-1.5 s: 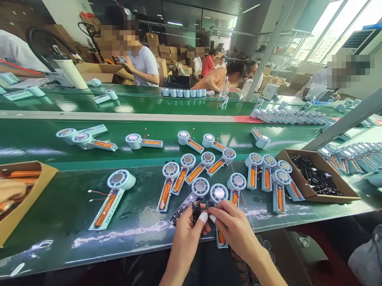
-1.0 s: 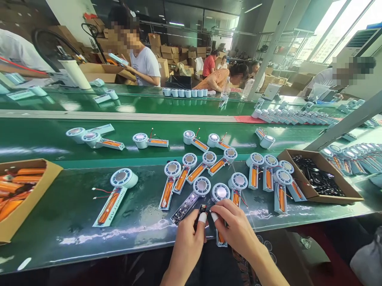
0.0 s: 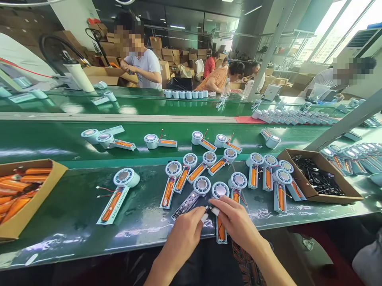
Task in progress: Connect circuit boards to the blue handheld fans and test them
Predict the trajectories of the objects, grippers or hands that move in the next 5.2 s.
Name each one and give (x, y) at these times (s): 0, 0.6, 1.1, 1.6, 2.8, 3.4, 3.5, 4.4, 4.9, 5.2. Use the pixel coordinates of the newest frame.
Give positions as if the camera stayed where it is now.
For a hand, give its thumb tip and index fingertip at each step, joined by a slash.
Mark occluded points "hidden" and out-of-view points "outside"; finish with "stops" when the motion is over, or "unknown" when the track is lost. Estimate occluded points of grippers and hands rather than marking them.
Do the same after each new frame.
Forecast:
left hand: (201, 216)/(209, 224) (199, 213)/(205, 206) (200, 218)/(209, 210) (198, 216)/(203, 205) (203, 215)/(205, 201) (203, 218)/(211, 204) (202, 218)/(211, 205) (199, 221)/(214, 204) (199, 222)/(216, 210) (202, 215)/(208, 200)
right hand: (219, 209)/(208, 205) (229, 210)/(221, 203) (221, 192)/(216, 190) (216, 208)/(207, 207) (219, 205)/(214, 207) (217, 205)/(212, 207) (217, 205)/(211, 204) (224, 210)/(219, 212) (219, 205)/(215, 205) (218, 207)/(213, 209)

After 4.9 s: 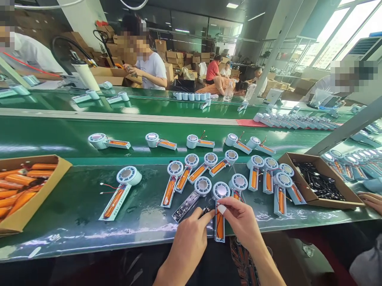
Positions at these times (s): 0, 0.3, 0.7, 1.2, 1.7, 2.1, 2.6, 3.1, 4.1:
black circuit board: (204, 213) (206, 208) (209, 207) hidden hidden hidden (231, 228) (241, 239) (231, 231)
left hand: (199, 222)/(216, 211) (202, 215)/(209, 200) (202, 218)/(213, 204) (205, 220)/(213, 205) (204, 218)/(214, 205) (206, 216)/(219, 208) (210, 212)/(219, 205) (226, 215)/(228, 210) unknown
right hand: (219, 206)/(216, 206) (219, 208)/(214, 209) (218, 209)/(211, 210) (217, 211)/(211, 214) (218, 210)/(211, 212) (218, 209)/(209, 210) (223, 207)/(220, 205) (232, 224)/(230, 217) (234, 233)/(233, 235)

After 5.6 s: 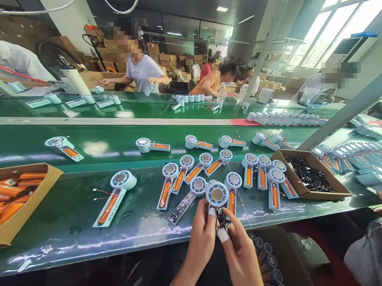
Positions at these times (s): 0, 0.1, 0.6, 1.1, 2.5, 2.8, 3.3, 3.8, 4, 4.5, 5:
blue handheld fan: (217, 211) (216, 210) (214, 206) (210, 206) (222, 200) stops
black circuit board: (223, 222) (222, 218) (216, 222) (211, 219) (226, 210) stops
blue handheld fan with circuit board: (189, 199) (189, 199) (189, 199) (189, 199) (192, 197) (191, 197) (189, 201) (195, 197) (196, 195) (196, 195) (191, 198)
left hand: (214, 208)/(217, 207) (213, 209)/(215, 201) (211, 209)/(209, 197) (210, 203)/(213, 198) (184, 218)/(189, 206) (184, 218)/(189, 206) (185, 217)/(190, 202) stops
right hand: (221, 231)/(221, 211) (223, 229)/(221, 208) (221, 240)/(221, 206) (235, 213)/(227, 202) (228, 219)/(224, 205) (228, 219)/(224, 205) (223, 218)/(222, 202) stops

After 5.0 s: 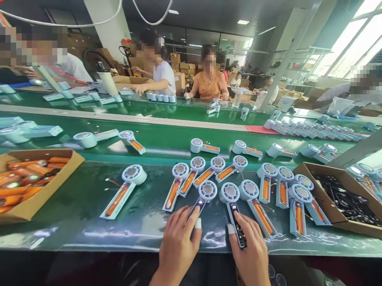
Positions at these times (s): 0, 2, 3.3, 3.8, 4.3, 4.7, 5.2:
blue handheld fan: (233, 210) (260, 167) stops
black circuit board: (238, 224) (240, 141) hidden hidden hidden hidden hidden
blue handheld fan with circuit board: (201, 203) (240, 157) stops
blue handheld fan: (203, 146) (220, 145) (207, 203) (208, 206) (209, 210) (209, 207) (200, 228)
blue handheld fan: (246, 149) hidden (230, 208) stops
black circuit board: hidden hidden hidden (361, 180) (181, 223) (185, 223) (178, 227)
left hand: (193, 222)/(200, 207) (215, 144)/(213, 138) (185, 203)/(187, 192) (208, 228)/(207, 211) (190, 229)/(193, 227) (193, 222)/(195, 226) (191, 223)/(192, 224)

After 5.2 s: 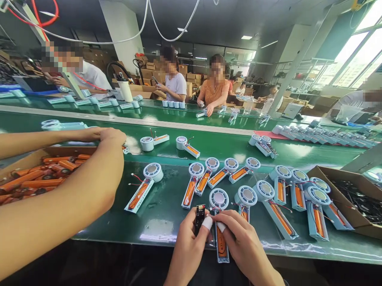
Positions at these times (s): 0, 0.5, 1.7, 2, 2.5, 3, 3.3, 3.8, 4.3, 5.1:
black circuit board: (199, 218) (205, 198) (199, 222) (204, 228) (208, 223) (210, 225) (206, 228) (205, 232) (211, 234) (206, 229)
left hand: (212, 215)/(211, 217) (214, 197)/(217, 201) (211, 219)/(209, 235) (210, 227)/(209, 243) (205, 229)/(208, 242) (208, 227)/(210, 241) (207, 230)/(209, 222) (210, 230)/(216, 226) (212, 224)/(217, 232) (206, 229)/(207, 218)
right hand: (222, 223)/(212, 221) (218, 228)/(211, 229) (219, 224)/(211, 228) (219, 224)/(213, 227) (220, 222)/(212, 221) (227, 227)/(218, 221) (229, 222)/(222, 214) (224, 227)/(216, 227) (222, 227)/(212, 226) (223, 220)/(215, 223)

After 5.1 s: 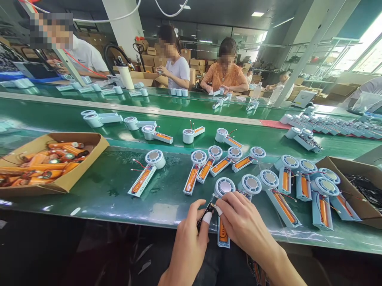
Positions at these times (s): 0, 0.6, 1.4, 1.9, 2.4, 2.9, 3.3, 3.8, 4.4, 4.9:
black circuit board: (207, 214) (206, 214) (205, 219) (209, 220) (203, 221) (210, 219) (212, 216) (205, 213) (210, 204) (212, 206)
left hand: (206, 214)/(208, 204) (209, 215)/(215, 207) (210, 219)/(215, 208) (208, 222)/(216, 210) (210, 219)/(219, 211) (202, 230)/(219, 220) (197, 229)/(212, 216) (202, 217)/(210, 205) (201, 218)/(213, 204) (203, 215)/(218, 206)

